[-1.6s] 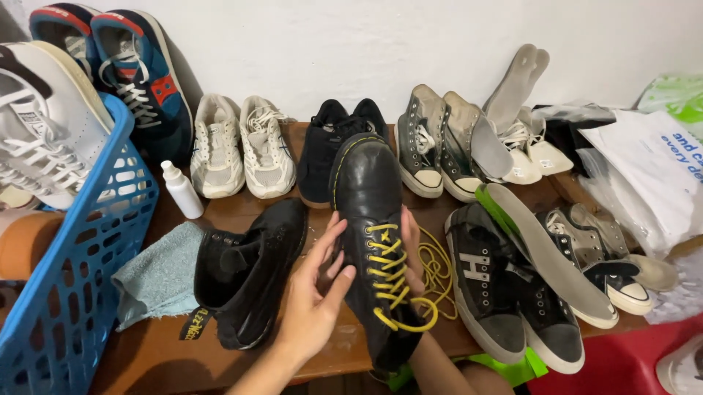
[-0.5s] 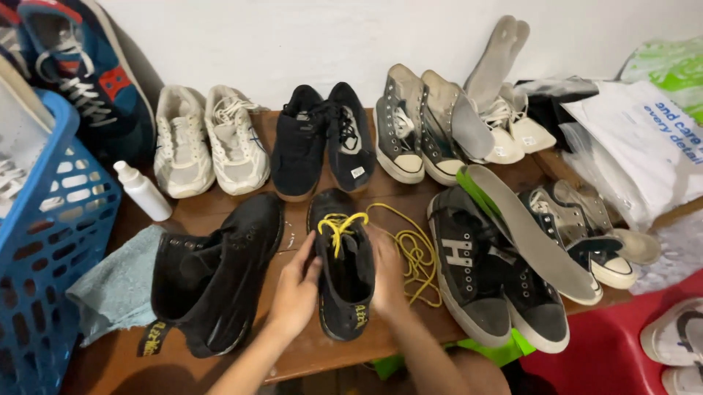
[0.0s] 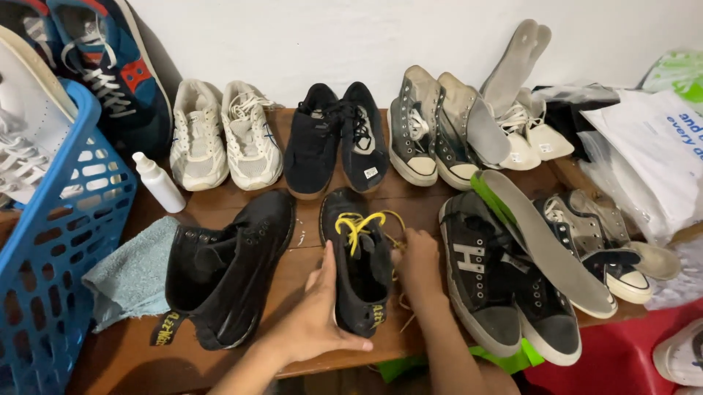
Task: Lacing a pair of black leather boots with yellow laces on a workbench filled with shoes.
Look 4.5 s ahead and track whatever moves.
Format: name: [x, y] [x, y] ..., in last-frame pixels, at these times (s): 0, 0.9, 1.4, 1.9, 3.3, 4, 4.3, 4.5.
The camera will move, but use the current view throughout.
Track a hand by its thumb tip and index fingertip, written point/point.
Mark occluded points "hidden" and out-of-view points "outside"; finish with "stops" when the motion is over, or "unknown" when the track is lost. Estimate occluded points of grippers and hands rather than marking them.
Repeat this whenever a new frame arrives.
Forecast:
black leather boot with yellow laces: [356, 261] [431, 265] [433, 258] stops
black leather boot: [231, 269] [231, 269] [231, 269] [237, 268] [293, 286] [313, 257] [288, 274] [258, 274]
yellow shoelace: [400, 258] [483, 245] [524, 261] [333, 222] [348, 232] stops
light blue cloth: [132, 272] [132, 272] [132, 272] [132, 272] [132, 272] [132, 272] [148, 295] [160, 299]
left hand: [374, 348]/[322, 241] [445, 344]/[400, 254] [395, 321]/[392, 255] [213, 248]/[210, 269] [243, 305]/[282, 229] [309, 294]/[281, 268] [185, 291]/[194, 232] [183, 276]/[182, 244]
right hand: [399, 251]/[404, 245] [483, 221]/[470, 223] [523, 243]/[521, 238] [339, 205]/[332, 183] [324, 328]/[322, 274] [319, 281]/[334, 246] [272, 298]/[307, 241] [251, 300]/[280, 226]

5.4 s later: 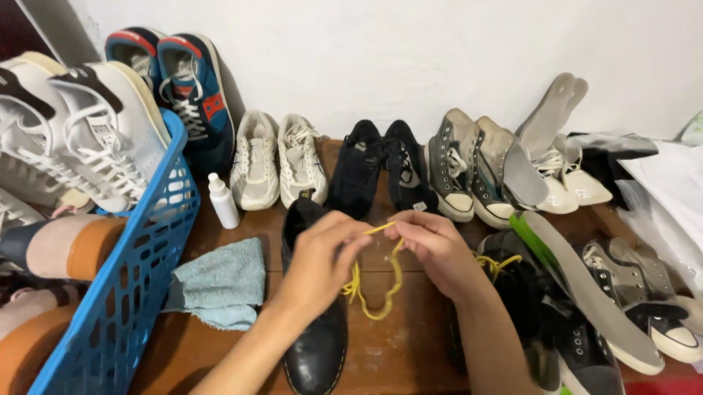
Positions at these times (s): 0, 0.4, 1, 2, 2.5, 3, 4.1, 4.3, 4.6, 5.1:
black leather boot: [315, 307] [315, 307] [315, 307] [315, 307] [332, 288] [362, 280] stops
yellow shoelace: [376, 274] [370, 257] [355, 228] [292, 308] [266, 293] [306, 309] [261, 282] stops
left hand: [368, 238]/[374, 225] [273, 203]/[284, 199] [225, 188]/[206, 131] [255, 297]/[242, 285] [328, 320]/[314, 255] [317, 294]/[278, 293] [350, 301]/[337, 308] [362, 304]/[357, 307] [374, 317]/[371, 307] [360, 309]/[366, 309]
right hand: [397, 226]/[391, 237] [502, 220]/[504, 246] [525, 223]/[514, 233] [372, 273]/[389, 294] [340, 301]/[349, 267] [396, 294]/[414, 303] [391, 301]/[395, 298] [386, 304]/[394, 296] stops

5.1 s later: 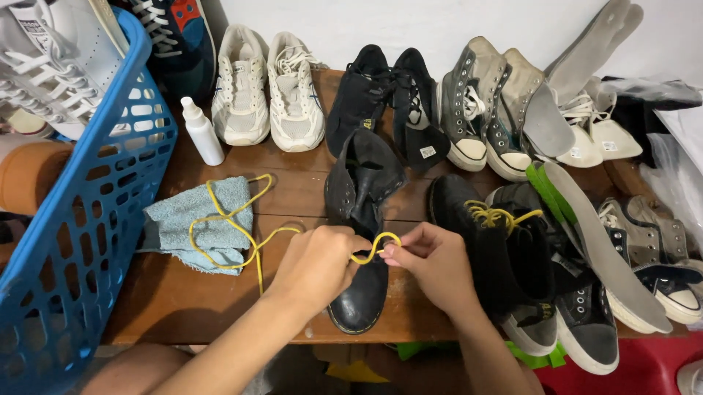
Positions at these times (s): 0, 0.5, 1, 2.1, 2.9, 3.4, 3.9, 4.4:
black leather boot: [359, 225] [359, 225] [361, 226] [349, 213] [354, 225] stops
yellow shoelace: [244, 228] [245, 228] [249, 226] [281, 228] [255, 222] stops
left hand: [355, 258]/[361, 259] [356, 257]/[358, 265] [347, 286]/[338, 280] [297, 281]/[294, 299] [336, 254]/[339, 249] [337, 255]/[340, 256] [341, 256]/[329, 254] [340, 263]/[329, 247]
right hand: [380, 252]/[391, 244] [376, 256]/[392, 232] [372, 267]/[383, 236] [307, 299]/[301, 299] [358, 255]/[359, 250] [356, 257]/[356, 251] [353, 258]/[353, 252] [358, 261]/[356, 259]

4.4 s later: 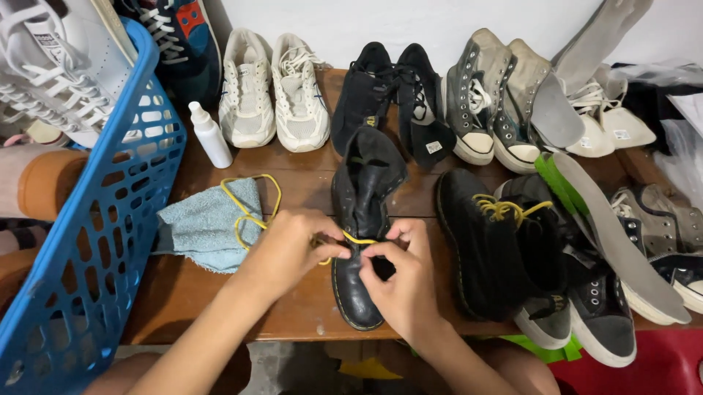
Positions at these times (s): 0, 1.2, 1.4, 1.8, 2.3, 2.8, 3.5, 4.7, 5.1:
yellow shoelace: [264, 222] [275, 220] stops
left hand: [351, 260]/[339, 244] [344, 265]/[349, 248] [346, 266]/[350, 266] [352, 269]/[351, 272] [352, 261]/[366, 254] [347, 268]/[374, 236] [329, 256]/[363, 236] [336, 258]/[359, 244] [349, 260]/[352, 260]
right hand: [368, 258]/[367, 256] [370, 271]/[378, 276] [371, 294]/[382, 284] [379, 276]/[374, 285] [376, 286]/[385, 289] [375, 291]/[394, 299] [366, 286]/[401, 299] [365, 275]/[395, 299] [361, 276]/[365, 279]

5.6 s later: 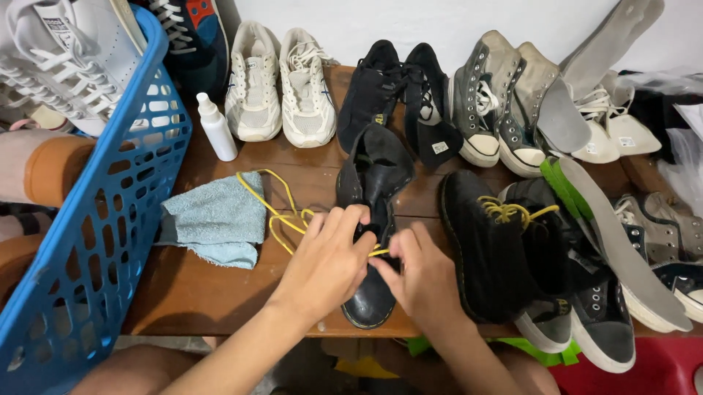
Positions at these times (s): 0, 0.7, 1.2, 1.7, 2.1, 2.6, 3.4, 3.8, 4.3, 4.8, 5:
yellow shoelace: [283, 217] [279, 215] [280, 218] [275, 216] [276, 216] [280, 218] [282, 216] [357, 239] [365, 227] [374, 217] [378, 216]
left hand: [361, 257]/[361, 245] [360, 247]/[360, 242] [359, 253]/[357, 239] [332, 244]/[344, 238] [355, 251]/[355, 235] [363, 243]/[357, 230] [388, 221]/[382, 222] [367, 215]/[365, 202] [355, 248]/[348, 232] [375, 206]/[383, 200] [385, 204]/[391, 195]
right hand: [375, 261]/[391, 251] [371, 254]/[375, 243] [374, 250]/[376, 253] [358, 256]/[366, 247] [373, 228]/[374, 231] [391, 236]/[387, 224] [366, 244]/[376, 257] [371, 234]/[363, 227] [362, 228]/[361, 231] [392, 208]/[385, 190] [386, 206]/[391, 190]

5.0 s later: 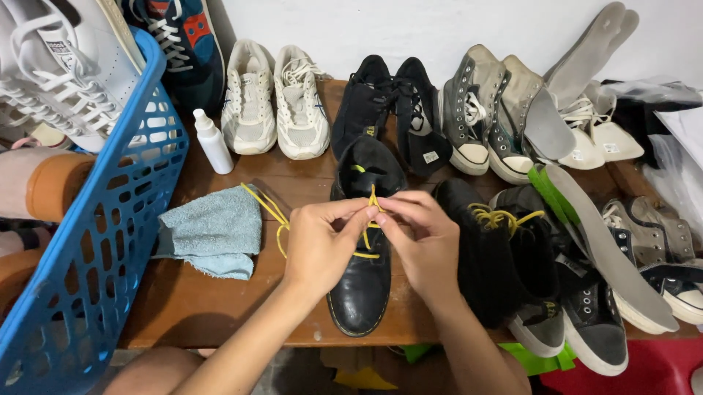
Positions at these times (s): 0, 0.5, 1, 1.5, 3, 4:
yellow shoelace: [369, 223] [375, 218] [376, 216] [375, 215] [390, 151] [374, 105]
left hand: [376, 211]/[381, 202] [382, 190]/[385, 179] [392, 178]/[393, 168] [391, 180]/[397, 176] [379, 187]/[390, 206] [342, 218]/[387, 181]
right hand: [377, 213]/[381, 197] [385, 199]/[392, 188] [390, 188]/[398, 177] [399, 182]/[394, 168] outside [382, 9]/[372, 36]

